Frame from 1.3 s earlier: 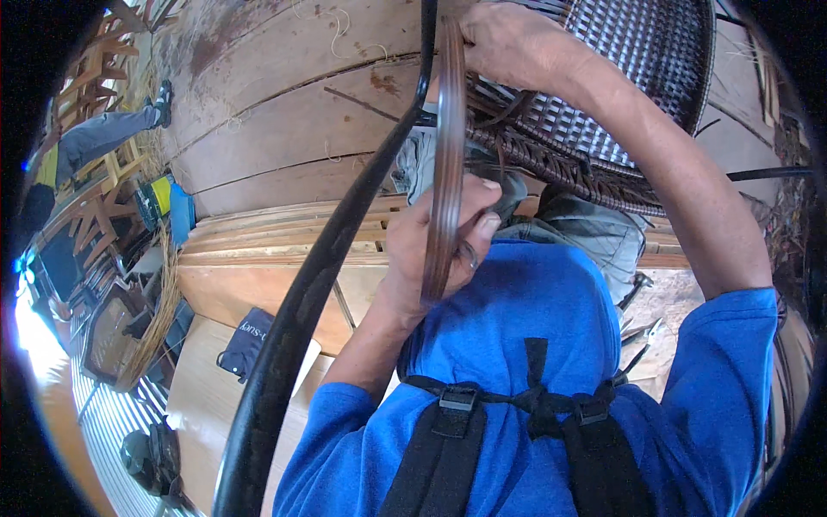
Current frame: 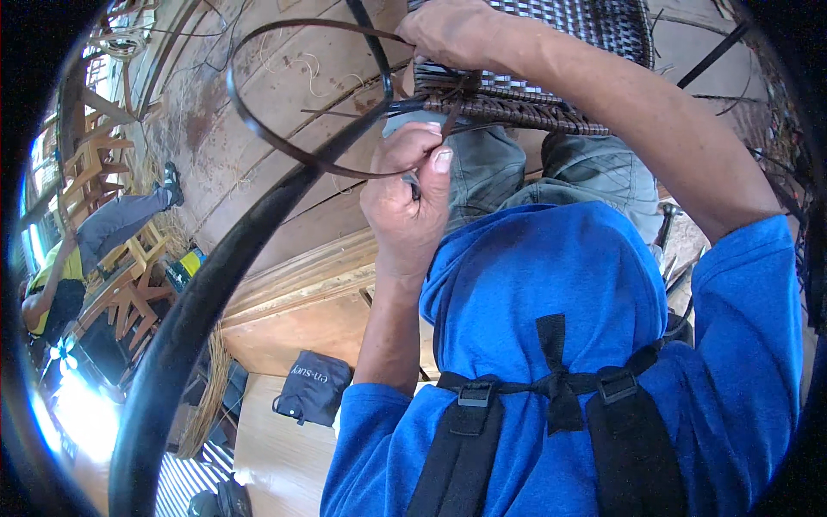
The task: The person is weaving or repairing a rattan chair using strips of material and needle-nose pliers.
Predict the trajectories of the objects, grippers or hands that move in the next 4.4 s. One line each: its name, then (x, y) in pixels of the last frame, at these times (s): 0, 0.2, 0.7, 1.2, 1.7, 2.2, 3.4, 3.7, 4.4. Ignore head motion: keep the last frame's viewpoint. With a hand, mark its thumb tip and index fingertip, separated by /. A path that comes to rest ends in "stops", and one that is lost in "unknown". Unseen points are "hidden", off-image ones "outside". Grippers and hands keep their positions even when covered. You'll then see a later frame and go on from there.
brown rattan strip: (235, 97) (220, 104) (228, 123) (211, 127) (209, 137) (252, 66) (657, 225) (659, 234) hidden
pointed metal weaving tool: (412, 185) (416, 181) (415, 179) (410, 189) (407, 179) (420, 179) (448, 80) (461, 67) (394, 63)
left hand: (445, 151)/(433, 141) (447, 143)/(435, 132) (454, 147)/(448, 145) (453, 152)/(445, 142) (450, 147)/(441, 134) (450, 147)/(445, 134) (454, 100)/(439, 77) (457, 88)/(436, 84) (420, 42)/(430, 54)
right hand: (416, 47)/(429, 39) (412, 59)/(420, 56) (415, 65)/(412, 59) (412, 73)/(407, 71) (411, 86)/(407, 80) (448, 55)/(436, 48) unknown

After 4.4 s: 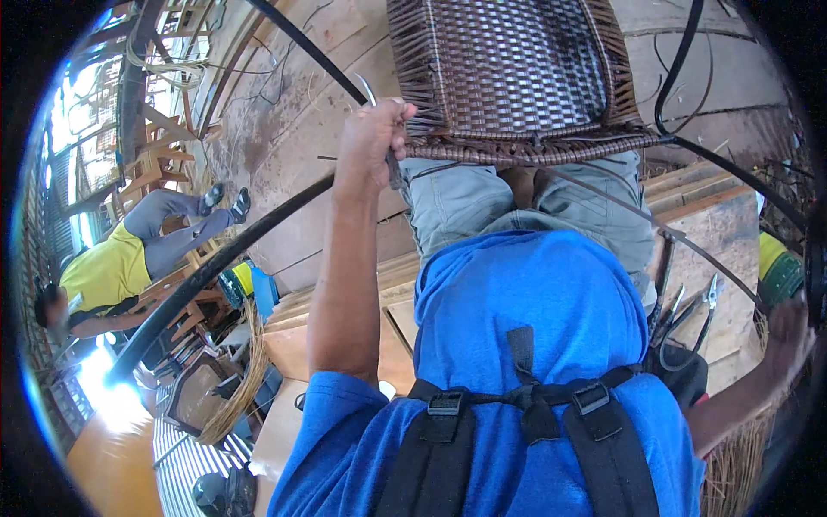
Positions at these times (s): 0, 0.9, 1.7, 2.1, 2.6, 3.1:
brown rattan strip: hidden hidden (454, 231) (522, 249) (512, 268) (529, 263)
pointed metal weaving tool: (380, 123) (442, 205) (433, 148) stops
woven rattan chair with black metal frame: (517, 80) (482, 67) (510, 74) (500, 70) stops
left hand: (398, 103)/(407, 112) (450, 189)/(500, 176) (433, 168)/(427, 139) (433, 169)/(447, 162) (427, 173)/(440, 149) (430, 170)/(444, 146)

